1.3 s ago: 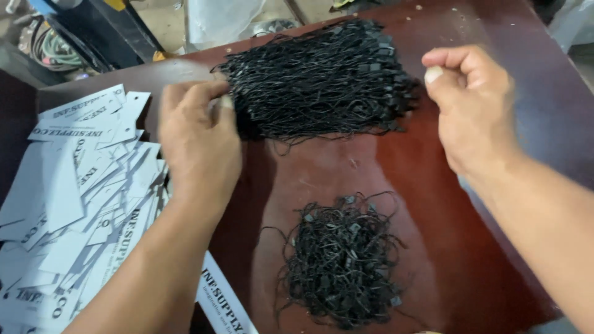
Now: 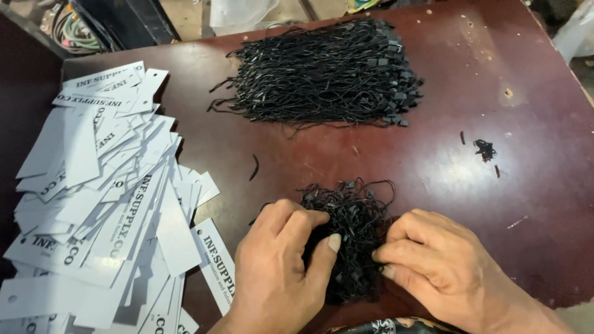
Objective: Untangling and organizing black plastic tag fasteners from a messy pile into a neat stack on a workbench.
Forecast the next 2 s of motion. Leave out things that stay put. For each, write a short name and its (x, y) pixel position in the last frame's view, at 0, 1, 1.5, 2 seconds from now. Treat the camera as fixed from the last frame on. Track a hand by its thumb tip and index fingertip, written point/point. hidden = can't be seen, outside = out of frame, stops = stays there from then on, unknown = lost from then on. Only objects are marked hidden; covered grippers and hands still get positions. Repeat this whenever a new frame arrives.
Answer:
right hand: (384, 261)/(379, 261) (464, 300)/(430, 295) (385, 288)/(388, 264) (385, 276)/(385, 267)

